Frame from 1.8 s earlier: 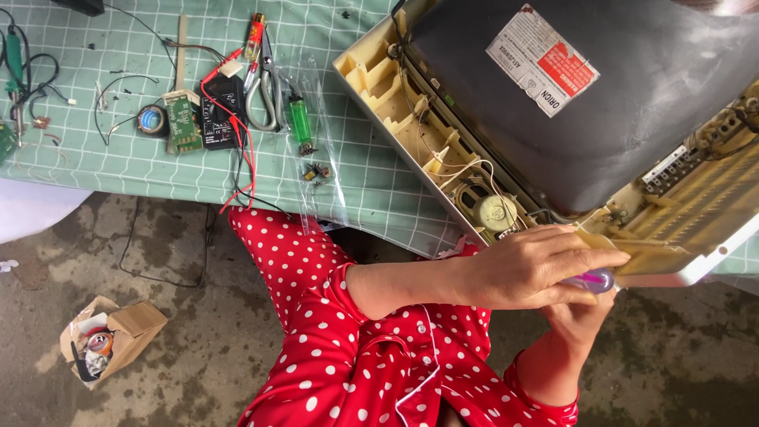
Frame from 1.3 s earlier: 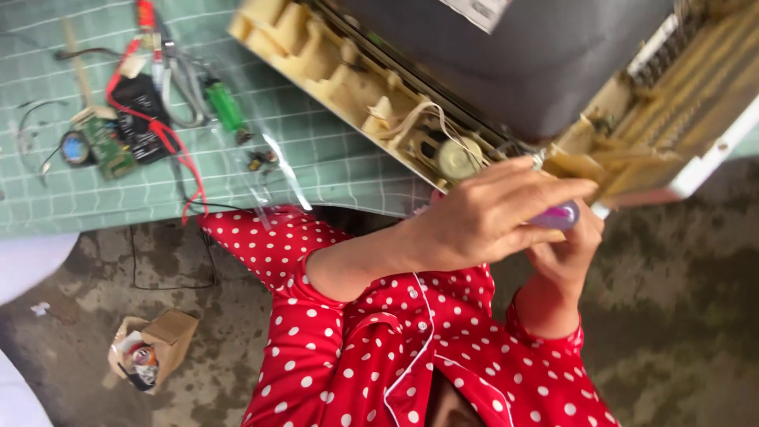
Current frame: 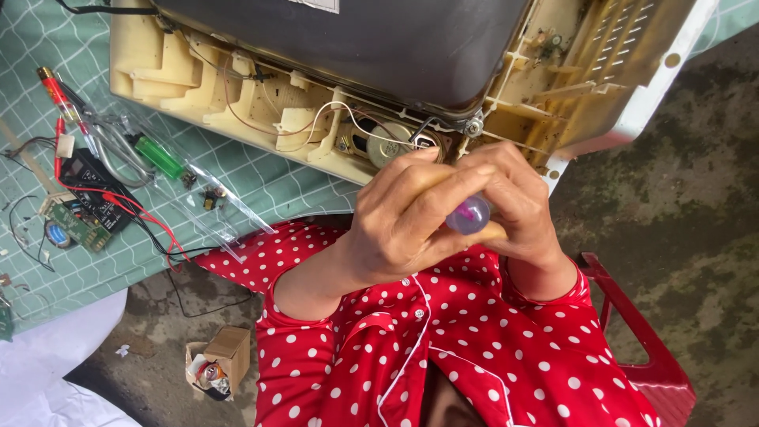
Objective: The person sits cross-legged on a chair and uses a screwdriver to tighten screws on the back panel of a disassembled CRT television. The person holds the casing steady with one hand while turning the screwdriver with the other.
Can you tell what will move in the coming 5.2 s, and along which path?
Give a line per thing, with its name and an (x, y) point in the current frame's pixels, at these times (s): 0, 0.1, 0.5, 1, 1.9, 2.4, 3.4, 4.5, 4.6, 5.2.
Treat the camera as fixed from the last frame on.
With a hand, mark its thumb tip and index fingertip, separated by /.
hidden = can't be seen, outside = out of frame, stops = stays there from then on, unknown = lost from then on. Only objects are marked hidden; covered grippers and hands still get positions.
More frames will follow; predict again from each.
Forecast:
screwdriver with translucent purple handle: (467, 215) (469, 207) (471, 212) (469, 207) (477, 207) (474, 210) (467, 208) (476, 202) (473, 199) (466, 196)
left hand: (504, 223)/(482, 170) (493, 227)/(484, 163) (504, 223)/(482, 166) (493, 209)/(480, 163) (494, 217)/(481, 170) (487, 211)/(480, 172) (482, 217)/(473, 164) (480, 220)/(483, 163) (476, 213)/(477, 159) (476, 212)/(467, 163)
right hand: (457, 220)/(457, 181) (456, 210)/(455, 180) (452, 217)/(458, 178) (449, 199)/(448, 167) (451, 219)/(439, 201) (443, 201)/(442, 166) (447, 210)/(449, 177) (455, 205)/(453, 201) (457, 200)/(453, 192) (450, 216)/(448, 169)

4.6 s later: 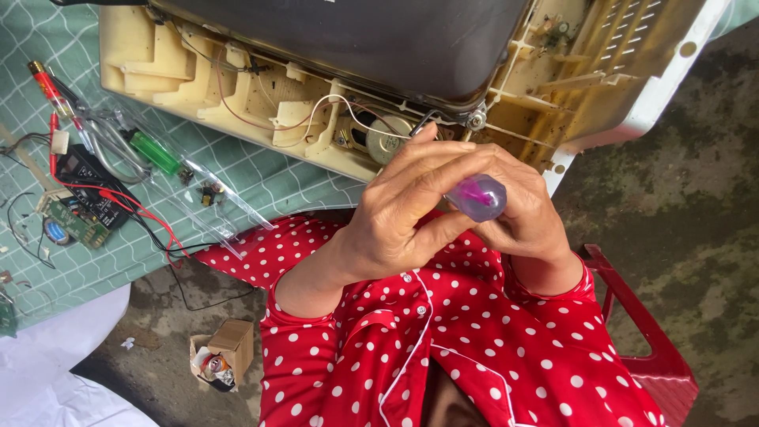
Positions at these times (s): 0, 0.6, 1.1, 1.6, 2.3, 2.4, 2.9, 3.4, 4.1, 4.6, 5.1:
screwdriver with translucent purple handle: (477, 197) (470, 194) (470, 187) (476, 186) (475, 197) (479, 189) (502, 181) (626, 189) (649, 205) (638, 198) (574, 198)
left hand: (480, 212)/(481, 155) (480, 211)/(470, 160) (485, 200)/(467, 153) (487, 201)/(470, 149) (496, 213)/(480, 161) (499, 218)/(482, 151) (458, 204)/(454, 142) (454, 191)/(451, 149) (466, 186)/(476, 166) (334, 131)/(318, 109) (265, 92)/(249, 61)
right hand: (459, 197)/(455, 189) (453, 214)/(450, 165) (452, 212)/(455, 169) (458, 205)/(458, 152) (457, 217)/(447, 200) (448, 202)/(454, 183) (472, 201)/(487, 146) (571, 207)/(627, 147) (621, 218)/(688, 172) (610, 211)/(668, 167) (552, 211)/(595, 180)

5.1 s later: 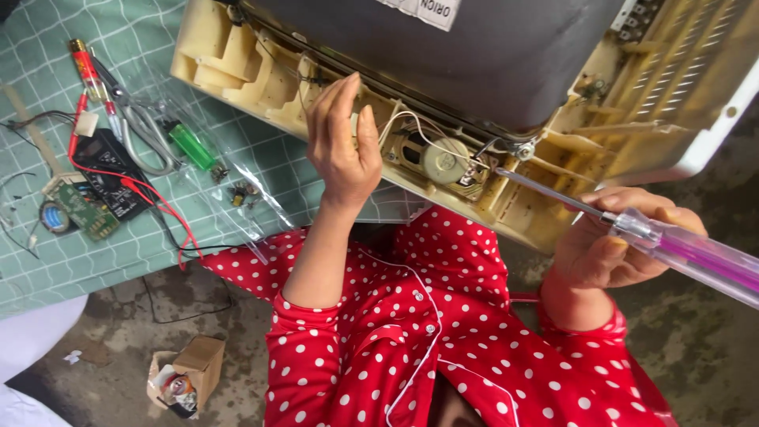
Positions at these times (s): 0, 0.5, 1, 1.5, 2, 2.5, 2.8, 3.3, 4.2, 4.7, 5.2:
screwdriver with translucent purple handle: (640, 232) (452, 153) (433, 152) (422, 151) (415, 166) (418, 164) (416, 172) (410, 169) (387, 172) (380, 171) (396, 175)
left hand: (363, 110)/(355, 82) (354, 103)/(360, 71) (368, 98)/(375, 72) (371, 98)/(378, 74) (372, 99)/(381, 77) (374, 100)/(383, 79) (375, 99)/(382, 78) (379, 100)/(383, 81) (398, 193)/(395, 118) (392, 192)/(346, 162) (438, 171)/(388, 146)
right hand: (621, 242)/(659, 219) (416, 162)/(425, 129) (408, 160)/(413, 125) (406, 156)/(405, 125) (401, 173)/(401, 140) (402, 172)/(403, 139) (403, 178)/(404, 143) (400, 173)/(405, 140) (396, 172)/(405, 153) (403, 169)/(407, 131) (392, 182)/(401, 156)

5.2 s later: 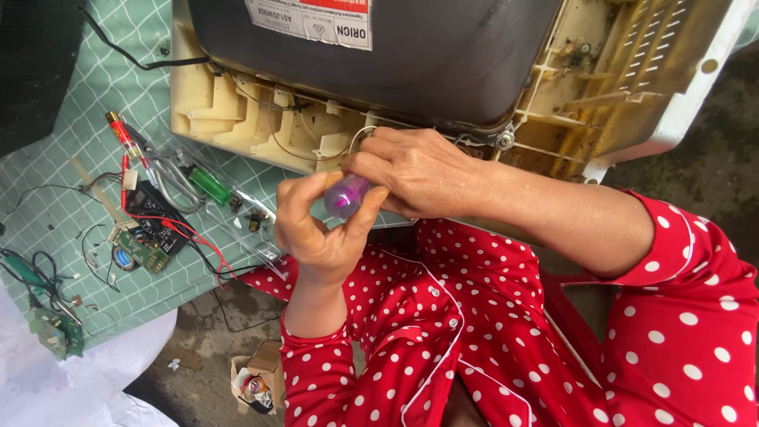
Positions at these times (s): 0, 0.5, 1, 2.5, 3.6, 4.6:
screwdriver with translucent purple handle: (346, 196) (316, 189) (345, 189) (338, 197) (354, 174) (380, 165)
left hand: (380, 188)/(320, 176) (344, 180)/(298, 167) (377, 210)/(367, 153) (372, 188)/(363, 166) (337, 193)/(347, 165) (378, 209)/(332, 159)
right hand: (352, 200)/(357, 174) (345, 207)/(342, 163) (351, 194)/(362, 172) (356, 196)/(378, 183) (385, 183)/(397, 162) (404, 166)/(397, 148)

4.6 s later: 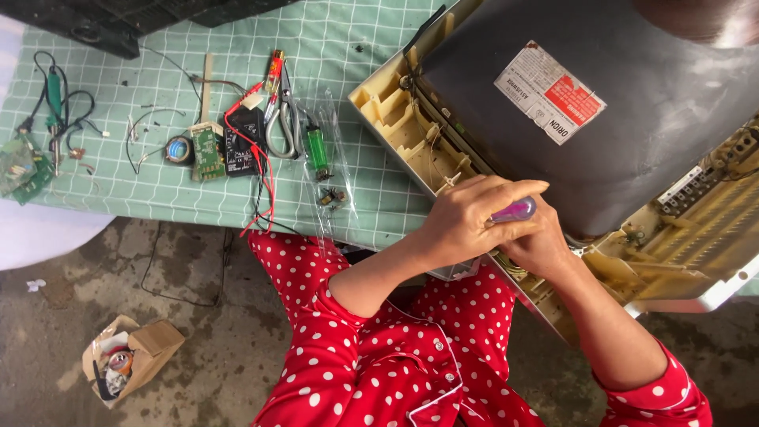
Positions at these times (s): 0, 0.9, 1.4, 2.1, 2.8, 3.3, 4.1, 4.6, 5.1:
screwdriver with translucent purple handle: (510, 211) (504, 214) (509, 212) (495, 211) (496, 205) (491, 210) (494, 202) stops
left hand: (534, 230)/(543, 180) (527, 232)/(535, 182) (523, 229)/(533, 182) (530, 227)/(522, 186) (527, 225)/(523, 177) (526, 232)/(520, 182) (510, 217)/(513, 176) stops
right hand: (494, 228)/(497, 213) (486, 231)/(493, 209) (482, 232)/(489, 209) (477, 222)/(495, 212) (483, 217)/(499, 210) (477, 230)/(493, 211) (489, 216)/(495, 195) (490, 215)/(497, 195) (484, 220)/(494, 201)

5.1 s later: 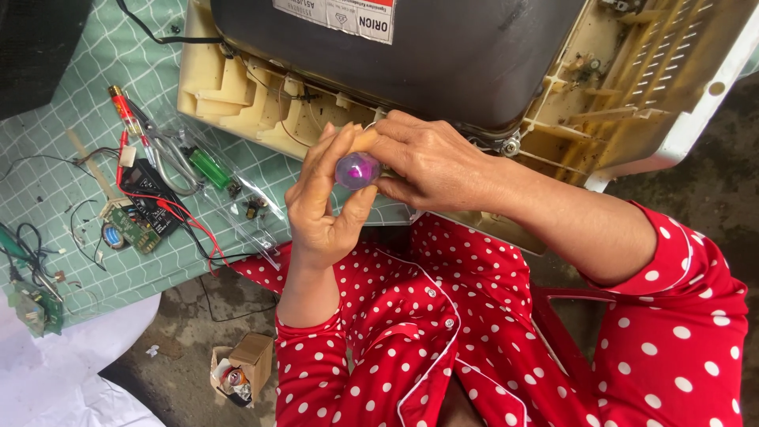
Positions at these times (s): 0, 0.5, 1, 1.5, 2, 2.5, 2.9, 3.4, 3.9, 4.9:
left hand: (372, 184)/(350, 132) (375, 187)/(351, 129) (373, 183)/(354, 132) (386, 186)/(350, 128) (379, 186)/(346, 125) (390, 191)/(349, 129) (393, 182)/(347, 138) (389, 183)/(345, 128) (398, 189)/(353, 131) (396, 179)/(357, 136)

